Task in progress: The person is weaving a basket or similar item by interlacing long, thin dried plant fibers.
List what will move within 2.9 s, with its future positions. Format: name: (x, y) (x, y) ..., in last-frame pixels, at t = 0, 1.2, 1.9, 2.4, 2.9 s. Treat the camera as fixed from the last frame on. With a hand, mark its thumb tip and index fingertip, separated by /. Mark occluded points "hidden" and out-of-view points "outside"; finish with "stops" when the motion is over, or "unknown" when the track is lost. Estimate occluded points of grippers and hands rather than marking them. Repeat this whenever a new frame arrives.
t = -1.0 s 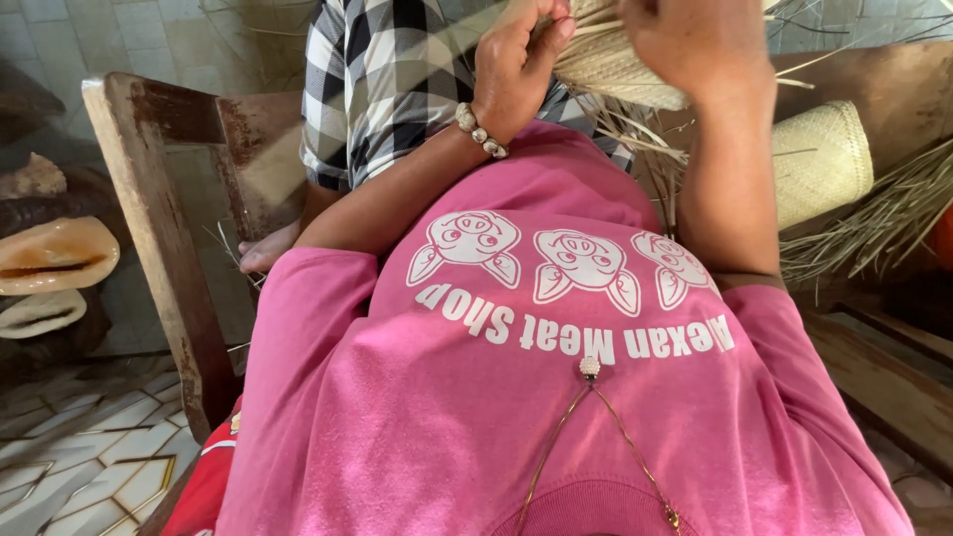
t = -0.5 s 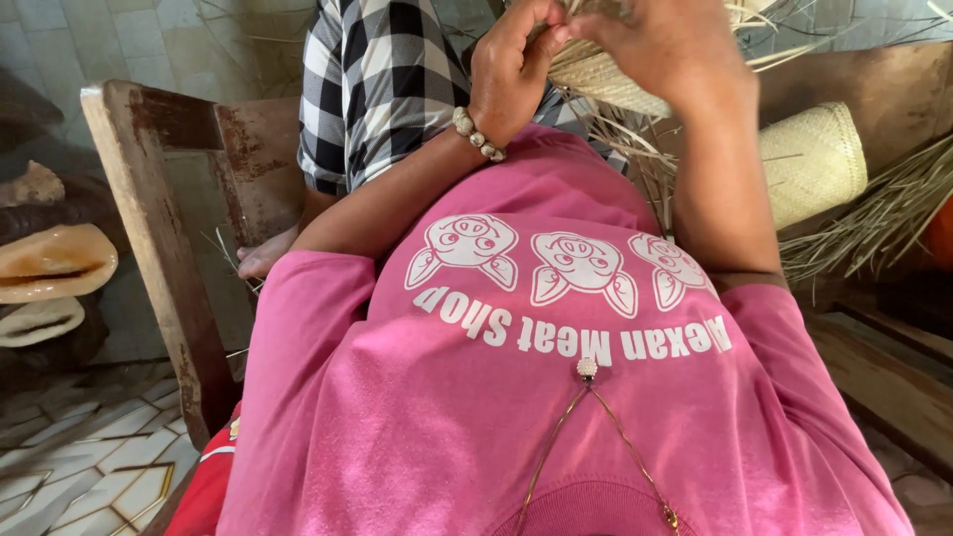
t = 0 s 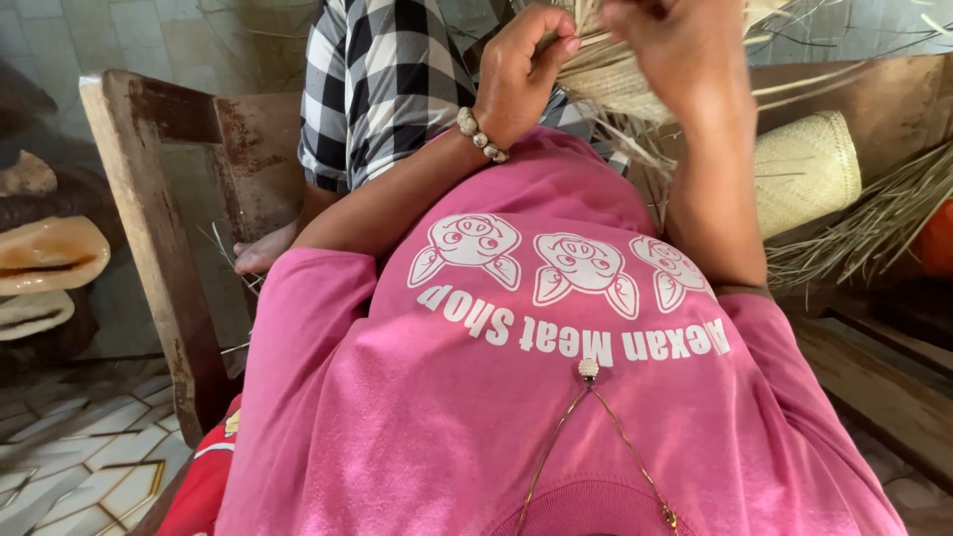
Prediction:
partly woven straw basket: (625, 67) (630, 68) (632, 74) (637, 74) (652, 50)
right hand: (613, 13)/(626, 36) (637, 14)/(606, 19) unknown

